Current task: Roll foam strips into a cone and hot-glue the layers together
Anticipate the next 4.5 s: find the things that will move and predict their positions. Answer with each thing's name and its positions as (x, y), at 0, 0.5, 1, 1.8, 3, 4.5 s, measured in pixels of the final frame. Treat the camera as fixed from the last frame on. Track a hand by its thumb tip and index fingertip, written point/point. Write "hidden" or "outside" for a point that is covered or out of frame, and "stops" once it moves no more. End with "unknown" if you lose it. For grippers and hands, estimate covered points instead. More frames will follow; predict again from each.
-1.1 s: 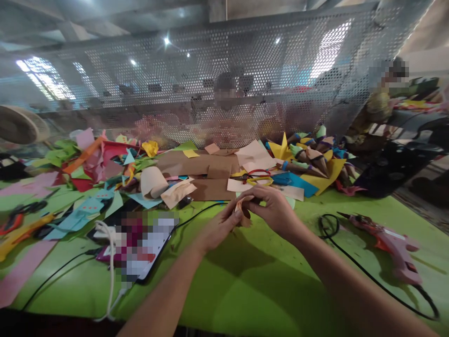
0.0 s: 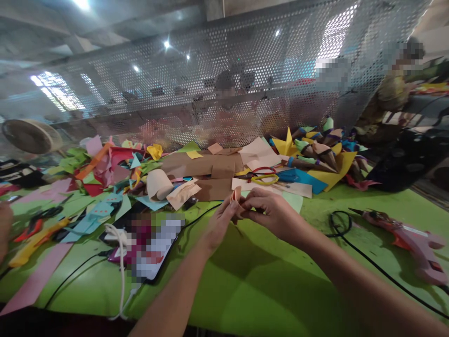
peach and brown rolled foam cone: (236, 201) (232, 199) (235, 199) (237, 201) (236, 200) (243, 208)
left hand: (238, 201)/(244, 197) (232, 196)/(240, 194) (236, 199)/(243, 195) (239, 202)/(243, 196) (237, 201)/(243, 195) (246, 214)/(238, 202)
right hand: (240, 211)/(240, 218) (245, 203)/(244, 204) (242, 207)/(243, 211) (244, 205)/(247, 208) (244, 209)/(240, 212) (252, 206)/(243, 204)

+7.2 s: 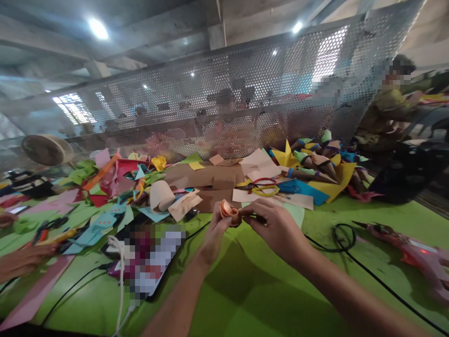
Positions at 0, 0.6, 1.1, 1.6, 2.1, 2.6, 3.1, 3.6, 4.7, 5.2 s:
peach and brown rolled foam cone: (230, 213) (229, 212) (226, 212) (234, 217) (236, 221) (233, 218) (240, 225) (242, 226) (238, 225) (232, 220)
right hand: (247, 216)/(240, 215) (245, 223)/(236, 223) (247, 221)/(237, 218) (246, 220)/(239, 223) (248, 222)/(245, 224) (248, 213)/(249, 215) (245, 220)/(247, 220) (247, 219)/(247, 220) (249, 211)/(247, 214) (244, 227)/(236, 225)

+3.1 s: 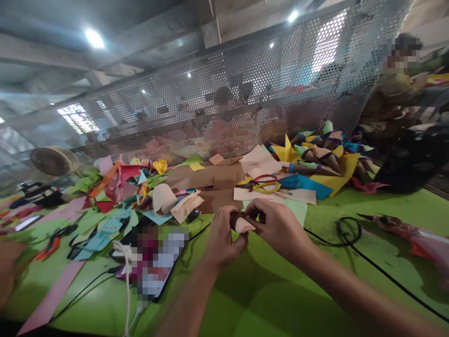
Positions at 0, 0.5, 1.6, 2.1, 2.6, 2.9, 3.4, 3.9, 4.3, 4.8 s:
peach and brown rolled foam cone: (241, 224) (243, 225) (239, 224) (232, 220) (235, 223) (235, 222) (236, 220) (234, 218) (236, 225) (227, 222)
left hand: (245, 229)/(239, 215) (246, 230)/(241, 216) (244, 227)/(240, 218) (241, 224)/(231, 212) (242, 227)/(235, 216) (241, 229)/(234, 213) (241, 223)/(234, 210) (239, 219)/(237, 220) (243, 229)/(238, 229) (240, 228)/(232, 223)
right hand: (245, 219)/(247, 218) (248, 218)/(247, 218) (249, 210)/(247, 213) (245, 226)/(237, 224) (244, 219)/(234, 218) (243, 222)/(232, 221) (243, 219)/(234, 218) (259, 216)/(253, 204) (444, 251)/outside unknown

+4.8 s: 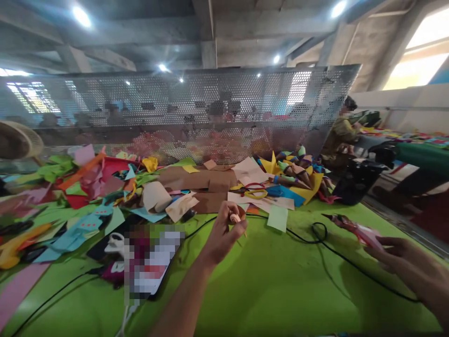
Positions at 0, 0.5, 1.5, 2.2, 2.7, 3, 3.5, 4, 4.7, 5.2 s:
left hand: (245, 221)/(238, 217) (242, 217)/(233, 200) (242, 213)/(233, 200) (242, 214)/(234, 200) (242, 213)/(233, 200) (241, 214)/(232, 199) (241, 214)/(232, 199) (241, 213)/(231, 198) (241, 214)/(233, 199) (239, 214)/(230, 197)

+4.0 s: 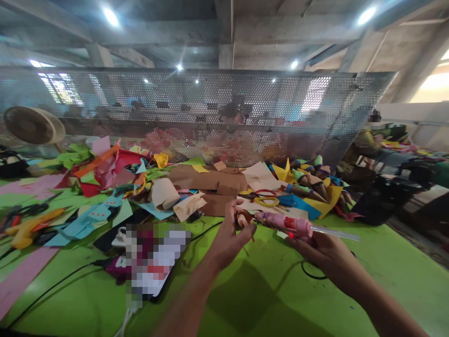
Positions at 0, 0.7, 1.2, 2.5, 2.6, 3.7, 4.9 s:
pink hot glue gun: (290, 226) (285, 217) (287, 218) (384, 226) (406, 233) (411, 260) (411, 260)
left hand: (254, 222)/(243, 204) (255, 222)/(245, 205) (253, 222)/(242, 202) (246, 215)/(236, 198) (246, 215)/(236, 199) (242, 213)/(235, 199) (241, 214)/(237, 200)
right hand: (284, 237)/(291, 245) (277, 230)/(282, 236) (281, 230)/(291, 241) (376, 234)/(355, 243) (395, 238)/(375, 248) (250, 230)/(245, 224) (252, 220)/(255, 224)

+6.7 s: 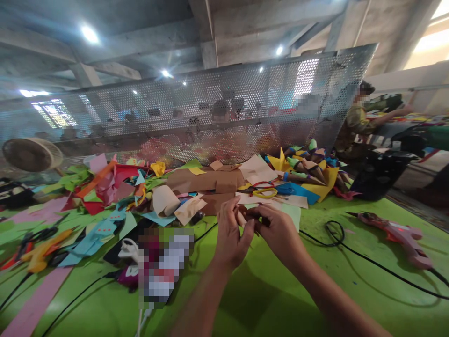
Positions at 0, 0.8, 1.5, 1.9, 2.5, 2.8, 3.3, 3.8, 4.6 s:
left hand: (250, 219)/(239, 198) (253, 220)/(243, 200) (252, 220)/(244, 204) (246, 216)/(245, 211) (246, 216)/(245, 211) (242, 212)/(240, 209) (248, 231)/(242, 207) (251, 224)/(248, 208) (260, 223)/(253, 212)
right hand: (253, 221)/(244, 216) (252, 213)/(252, 217) (255, 217)/(252, 218) (254, 216)/(251, 218) (253, 220)/(248, 220) (256, 216)/(251, 210) (262, 217)/(254, 217) stops

